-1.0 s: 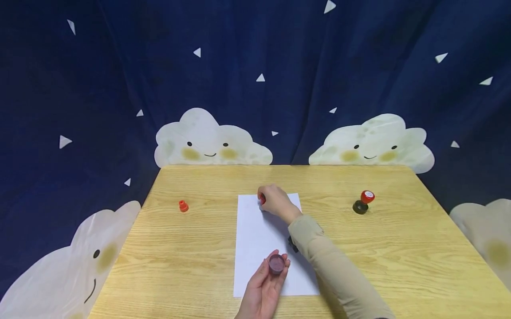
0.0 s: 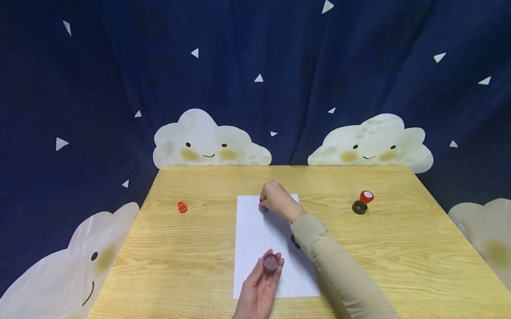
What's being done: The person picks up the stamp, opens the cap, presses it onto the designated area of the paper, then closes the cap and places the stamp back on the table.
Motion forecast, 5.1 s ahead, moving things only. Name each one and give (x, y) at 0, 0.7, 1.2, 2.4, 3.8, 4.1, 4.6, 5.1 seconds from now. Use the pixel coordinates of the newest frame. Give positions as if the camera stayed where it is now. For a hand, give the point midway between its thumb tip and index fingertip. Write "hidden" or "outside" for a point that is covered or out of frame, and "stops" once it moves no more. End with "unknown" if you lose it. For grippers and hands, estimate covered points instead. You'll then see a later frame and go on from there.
red stamp with gray base: (263, 205) (263, 205) (262, 206) (270, 207) (266, 247) (263, 243) (258, 241) (235, 230)
translucent gray stamp cap: (271, 263) (270, 263) (267, 261) (262, 254) (264, 255) (262, 254) (258, 251) (236, 238)
left hand: (269, 256) (268, 256) (265, 254) (260, 247) (262, 243) (261, 241) (257, 241) (241, 233)
right hand: (264, 204) (266, 205) (267, 204) (272, 203) (268, 241) (262, 239) (256, 236) (240, 227)

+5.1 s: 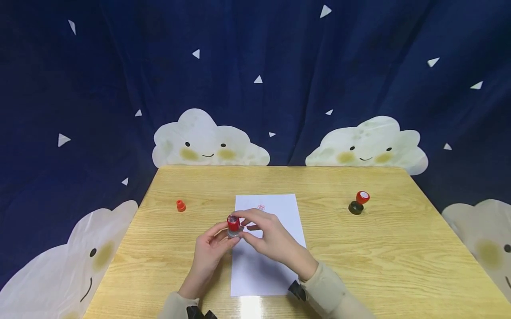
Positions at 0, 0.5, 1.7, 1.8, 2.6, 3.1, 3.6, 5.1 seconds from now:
red stamp with gray base: (234, 227) (207, 208) stops
translucent gray stamp cap: (234, 236) (208, 216) (205, 213) (205, 213) hidden hidden hidden hidden
left hand: (239, 231) (212, 213) (209, 210) (208, 211) (247, 231) (290, 223) (318, 213) (345, 203)
right hand: (239, 224) (259, 220) (287, 250) (288, 253) (292, 261) (313, 232) (340, 201) (358, 196)

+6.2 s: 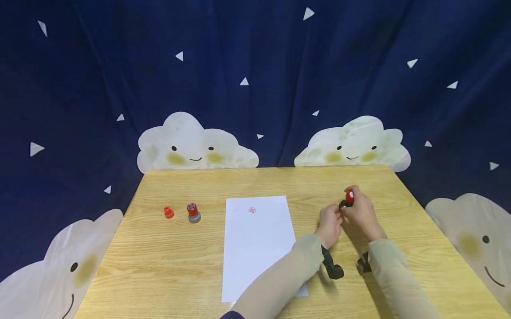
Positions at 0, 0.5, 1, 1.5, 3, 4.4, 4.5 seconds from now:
red stamp with black base: (348, 199) (349, 198) (335, 202) (317, 217) (272, 265) (276, 210) (275, 203)
left hand: (343, 207) (340, 203) (329, 207) (311, 218) (265, 262) stops
right hand: (347, 199) (346, 196) (330, 201) (313, 217) (270, 263) (275, 207) (275, 199)

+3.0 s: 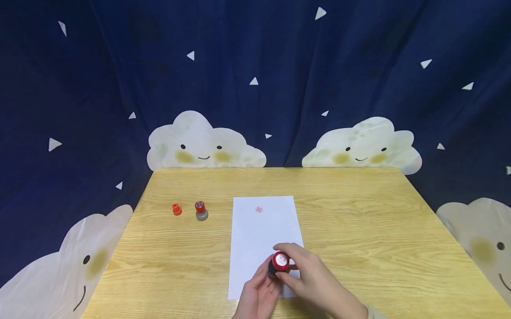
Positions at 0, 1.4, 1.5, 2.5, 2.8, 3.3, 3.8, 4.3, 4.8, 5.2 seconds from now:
red stamp with black base: (279, 264) (284, 209) (283, 202) (278, 202) stops
right hand: (277, 262) (282, 206) (282, 199) (277, 197) (277, 197) (276, 195) (277, 201) stops

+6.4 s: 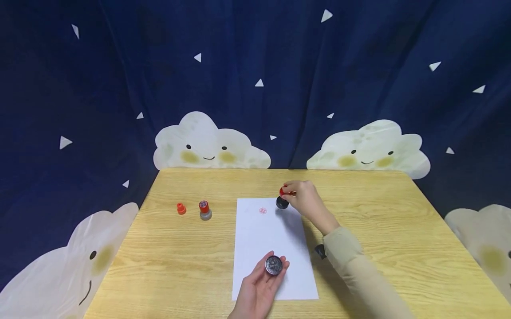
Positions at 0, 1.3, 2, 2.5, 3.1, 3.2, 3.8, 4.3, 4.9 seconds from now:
red stamp with black base: (283, 198) (266, 240) (265, 238) (265, 241) (265, 238) (265, 238) (266, 239) stops
black round stamp cap: (274, 265) (263, 250) stops
left hand: (271, 258) (261, 240) stops
right hand: (283, 194) (267, 238) (267, 235) (266, 237) (266, 233) (266, 234) (266, 236) (265, 242) (264, 240)

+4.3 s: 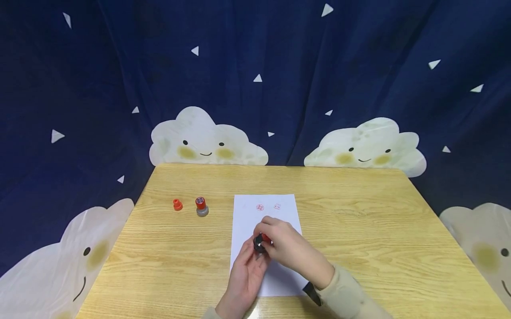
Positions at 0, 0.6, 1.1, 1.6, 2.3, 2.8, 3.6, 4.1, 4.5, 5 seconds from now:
red stamp with black base: (263, 241) (264, 240) (263, 240) (265, 240) (252, 232) (233, 218) (223, 199) (222, 201) stops
left hand: (258, 237) (259, 237) (258, 237) (261, 238) (248, 233) (229, 224) (220, 214) (216, 213) (216, 213) (235, 226)
right hand: (262, 240) (262, 238) (259, 243) (263, 245) (249, 234) (233, 217) (224, 201) (223, 203) (224, 205) (243, 201)

